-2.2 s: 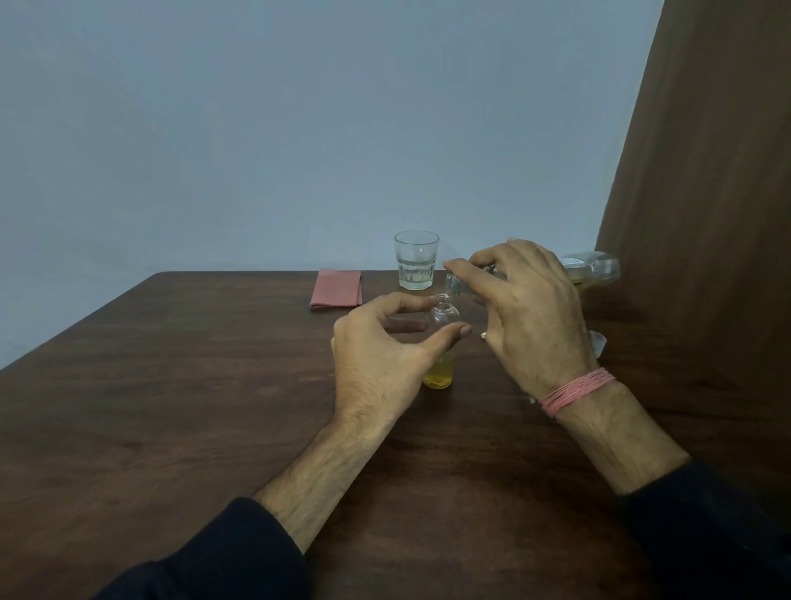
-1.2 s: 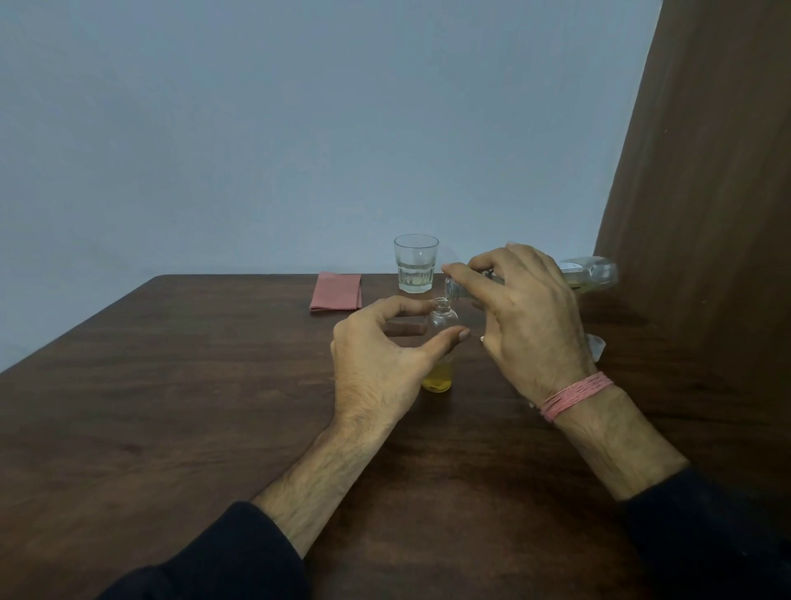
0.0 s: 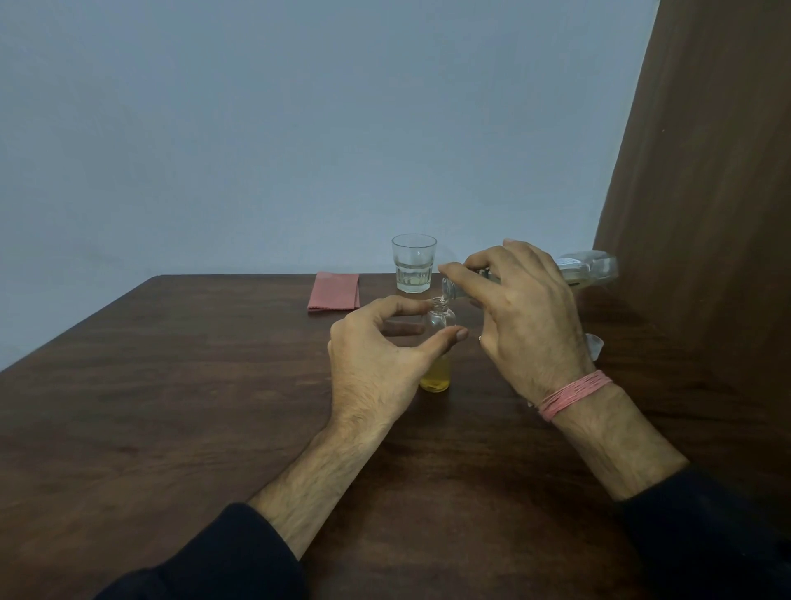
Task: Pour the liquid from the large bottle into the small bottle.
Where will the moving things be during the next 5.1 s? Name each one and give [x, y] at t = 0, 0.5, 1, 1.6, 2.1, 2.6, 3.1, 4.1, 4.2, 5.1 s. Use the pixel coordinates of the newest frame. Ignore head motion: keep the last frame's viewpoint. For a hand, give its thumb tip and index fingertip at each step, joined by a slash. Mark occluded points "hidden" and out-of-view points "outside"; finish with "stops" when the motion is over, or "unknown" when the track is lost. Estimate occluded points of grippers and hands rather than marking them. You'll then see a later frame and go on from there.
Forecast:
left hand: [461, 324]/[426, 304] [462, 324]/[427, 304] [464, 325]/[427, 303] [462, 324]/[427, 304] [462, 324]/[427, 304] [464, 325]/[429, 305] [465, 326]/[430, 304] [466, 329]/[430, 303] [466, 333]/[429, 304] [464, 343]/[430, 308]

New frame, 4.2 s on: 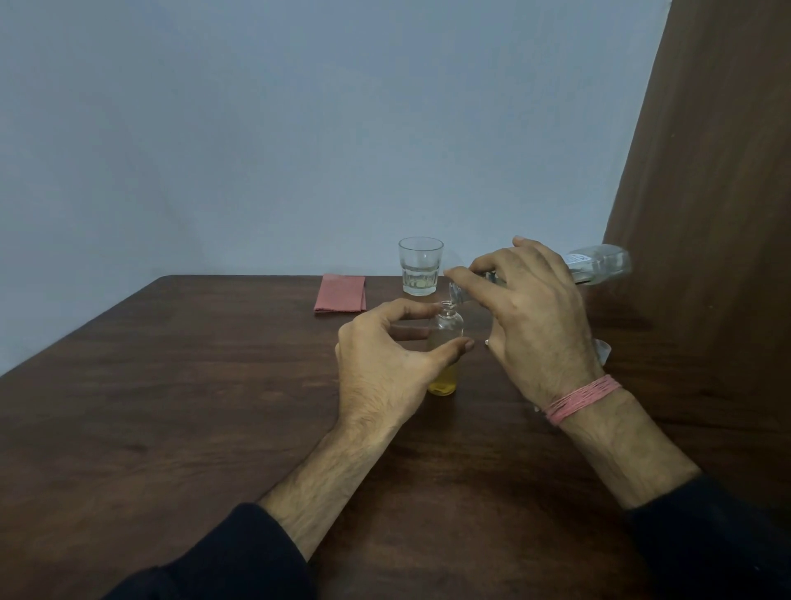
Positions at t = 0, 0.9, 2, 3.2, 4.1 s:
large Listerine bottle: [556, 272] [557, 267] [556, 258] [543, 235] [540, 222]
right hand: [505, 322]/[467, 269] [510, 320]/[467, 271] [513, 316]/[465, 274] [503, 282]/[462, 272] [479, 273]/[457, 272]

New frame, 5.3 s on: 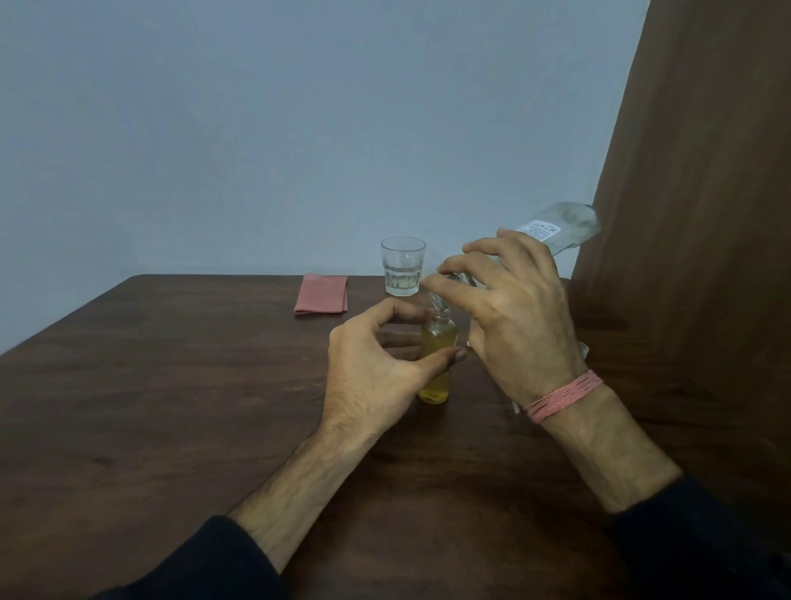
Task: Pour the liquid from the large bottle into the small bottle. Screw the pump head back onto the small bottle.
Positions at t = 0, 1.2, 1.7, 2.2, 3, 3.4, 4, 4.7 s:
large Listerine bottle: [525, 246] [581, 319] [566, 323] [578, 321] stops
white pump head: [482, 349] [482, 349] [482, 349] [482, 349] [475, 342] [471, 338] [470, 288] [505, 236]
left hand: [464, 353]/[430, 316] [449, 344]/[419, 296] [452, 346]/[417, 294] [448, 349]/[414, 295] [450, 352]/[423, 312] [450, 354]/[423, 319] [451, 355]/[422, 318] [461, 360]/[436, 320]
right hand: [480, 305]/[442, 275] [583, 265]/[573, 248] [568, 273]/[564, 259] [590, 232]/[633, 200] [462, 356]/[467, 341] [468, 374]/[469, 353] [468, 297]/[484, 270] [490, 251]/[530, 195]

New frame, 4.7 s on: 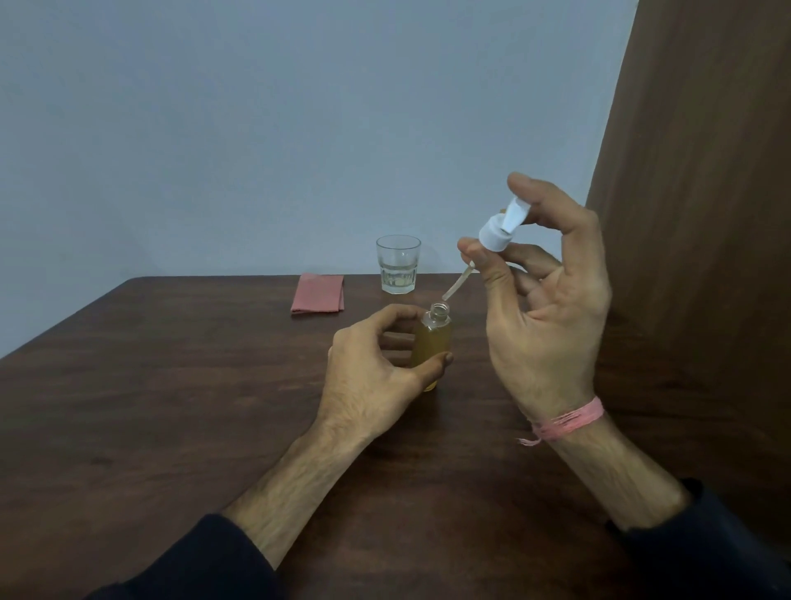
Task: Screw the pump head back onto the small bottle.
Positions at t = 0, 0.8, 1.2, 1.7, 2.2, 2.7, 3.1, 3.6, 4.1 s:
white pump head: [497, 231] [443, 285] [431, 297] [429, 293] [425, 295] [438, 299] [436, 295] stops
left hand: [454, 356]/[428, 317] [455, 354]/[427, 312] [446, 349]/[422, 313] [446, 349]/[425, 315] [444, 350]/[420, 314] [451, 355]/[427, 315] [447, 355]/[429, 315] [437, 352]/[426, 309] [439, 354]/[428, 307]
right hand: [478, 247]/[515, 191] [437, 305]/[435, 247] [423, 320]/[427, 250] [419, 320]/[447, 273] [419, 321]/[441, 301] [422, 315]/[434, 295] [425, 312]/[434, 297] [431, 306]/[435, 290] [433, 302]/[433, 294]

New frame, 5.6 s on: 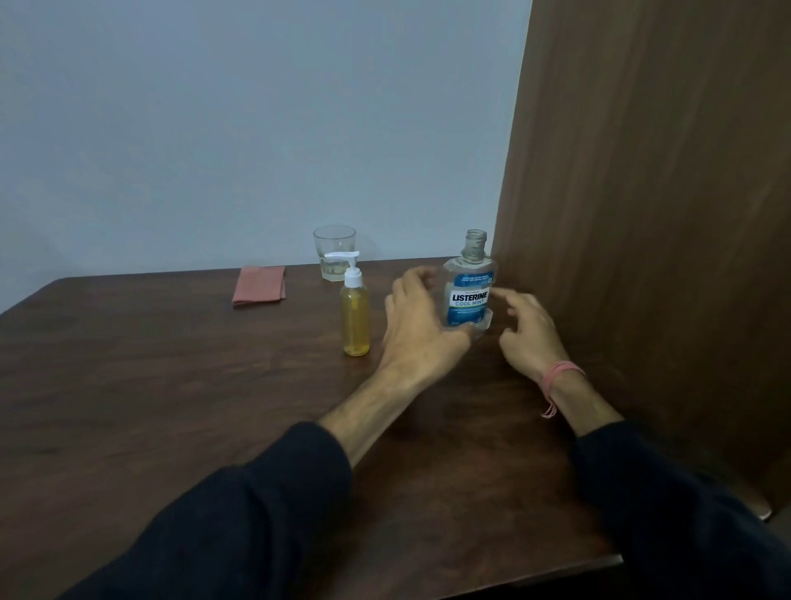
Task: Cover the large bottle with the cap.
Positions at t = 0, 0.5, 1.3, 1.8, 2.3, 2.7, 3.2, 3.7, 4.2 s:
large Listerine bottle: [468, 288] [455, 297] [453, 300] [456, 301] [455, 302] [457, 301] [454, 300] stops
translucent bottle cap: [484, 319] [496, 304] [462, 232] [465, 230] [461, 246] [464, 243] [460, 248] [455, 244] [458, 241]
left hand: [481, 328]/[434, 274] [463, 324]/[448, 299] [464, 324]/[452, 298] [465, 326]/[451, 300] [464, 325]/[452, 300] [464, 327]/[453, 301] [462, 326]/[450, 300] stops
right hand: [513, 336]/[488, 288] [486, 299]/[502, 292] [469, 231]/[463, 216] [470, 229]/[464, 215] [460, 236]/[459, 233] [449, 249]/[469, 230] [451, 250]/[464, 239] [458, 248]/[456, 235] [453, 251]/[463, 237]

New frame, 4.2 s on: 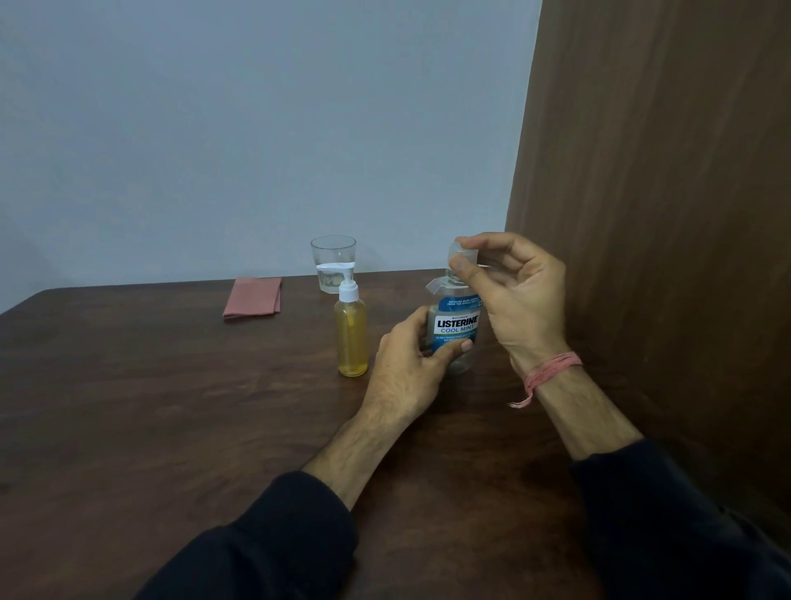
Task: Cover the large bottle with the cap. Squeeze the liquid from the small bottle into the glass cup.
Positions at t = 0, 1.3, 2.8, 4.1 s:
small clear bottle: [351, 338] [352, 336] [385, 343] [352, 380]
white pump head: [347, 285] [349, 289] [378, 295] [329, 341]
clear glass cup: [334, 264] [334, 264] [296, 312] [289, 357]
left hand: [467, 343]/[450, 314] [371, 365]/[352, 321] [310, 347]/[305, 271] [313, 390]/[298, 330]
right hand: [457, 266]/[468, 250] [344, 360]/[362, 262] [366, 334]/[376, 263] [329, 370]/[320, 318]

